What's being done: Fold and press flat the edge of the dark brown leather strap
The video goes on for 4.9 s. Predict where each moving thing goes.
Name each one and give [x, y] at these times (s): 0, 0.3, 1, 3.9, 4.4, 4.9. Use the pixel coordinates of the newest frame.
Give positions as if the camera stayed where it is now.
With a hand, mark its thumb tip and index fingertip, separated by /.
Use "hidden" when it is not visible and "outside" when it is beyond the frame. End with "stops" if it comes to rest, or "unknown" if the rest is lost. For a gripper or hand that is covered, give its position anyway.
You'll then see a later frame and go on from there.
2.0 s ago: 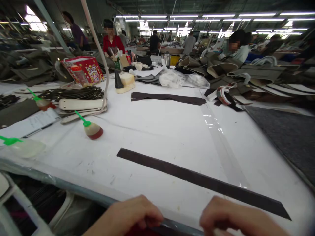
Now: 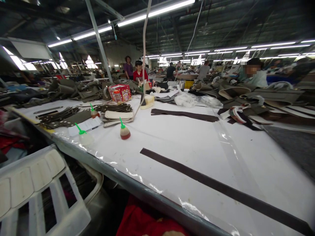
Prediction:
dark brown leather strap: [204, 180] [204, 180] [204, 180] [204, 180] [177, 165] [167, 163]
right hand: outside [169, 235]/[166, 230] [175, 156]/[175, 151] unknown

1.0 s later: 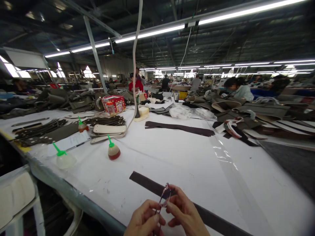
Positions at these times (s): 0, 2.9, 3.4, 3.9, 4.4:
dark brown leather strap: [197, 210] [197, 210] [171, 195] [160, 191] [141, 185]

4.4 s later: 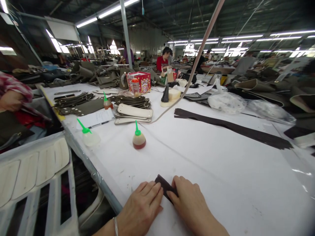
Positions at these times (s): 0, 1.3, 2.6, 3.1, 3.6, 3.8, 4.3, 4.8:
dark brown leather strap: [170, 191] [164, 185] [161, 183] [161, 183] [163, 187] [163, 187] [206, 221] [204, 219]
left hand: [162, 204]/[166, 190] [124, 193]/[123, 196] unknown
right hand: [174, 190]/[173, 190] [171, 190]/[166, 189] [170, 188]/[167, 187] [167, 189]/[164, 187] [168, 185]/[163, 184] [170, 185]/[163, 184] [168, 185]/[161, 182] [168, 185]/[160, 182]

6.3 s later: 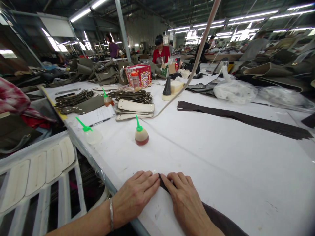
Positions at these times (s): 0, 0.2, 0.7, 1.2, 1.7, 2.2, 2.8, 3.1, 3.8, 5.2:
dark brown leather strap: [213, 214] [211, 214] [213, 216] [211, 217] [227, 228] [245, 232] outside [196, 206] [227, 229] outside
left hand: [153, 191]/[162, 181] [153, 191]/[162, 180] [150, 193]/[159, 182] [147, 194]/[156, 184] [157, 182]/[170, 178] [165, 190]/[176, 185] [165, 192]/[179, 189] [165, 193]/[183, 193] [182, 204]/[204, 206] [230, 235]/outside
right hand: [171, 188]/[160, 174] [171, 189]/[160, 174] [173, 189]/[158, 174] [172, 190]/[156, 174] [177, 187]/[168, 176] [184, 193]/[181, 197] [192, 203]/[188, 201] [200, 209]/[197, 209] [235, 233]/outside outside

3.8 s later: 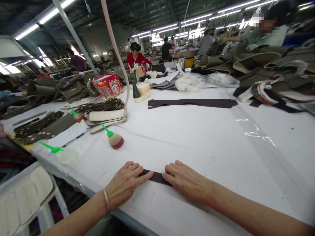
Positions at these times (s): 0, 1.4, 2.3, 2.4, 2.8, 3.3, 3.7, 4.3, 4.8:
dark brown leather strap: [166, 180] [205, 189] [241, 199] [240, 199] [242, 198] [266, 206] [274, 210] [287, 215] [283, 231]
left hand: [138, 178]/[153, 173] [168, 183]/[184, 180] [210, 190]/[226, 183] [212, 191]/[228, 184] [212, 196]/[228, 187] [214, 195]/[250, 195] [243, 207]/[256, 206] [264, 225]/[283, 219] [244, 220]/[258, 206]
right hand: [170, 180]/[168, 184] [217, 190]/[218, 195] [248, 194]/[250, 201] [248, 194]/[250, 201] [259, 202]/[264, 210] [291, 215]/[291, 220] outside/[314, 229] outside/[312, 225] outside/[302, 234]

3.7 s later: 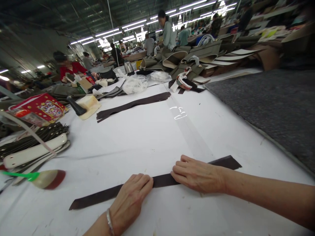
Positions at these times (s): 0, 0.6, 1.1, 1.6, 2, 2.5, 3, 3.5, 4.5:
dark brown leather strap: [163, 180] [167, 181] [160, 196] [147, 197] [144, 195] [144, 194] [137, 194] [132, 199] [136, 198]
left hand: [146, 190]/[156, 183] [150, 199]/[163, 186] [133, 206]/[142, 188] [99, 184]/[101, 167] [127, 215]/[137, 199] [128, 214]/[140, 197] [129, 215]/[136, 198] [118, 213]/[124, 199] [101, 206]/[117, 190]
right hand: [180, 178]/[181, 181] [184, 178]/[180, 179] [183, 194]/[174, 189] [162, 188]/[154, 183] [160, 189]/[153, 184] [160, 188]/[155, 194] [146, 193]/[142, 190] [146, 191]/[142, 190] [157, 195]/[153, 201]

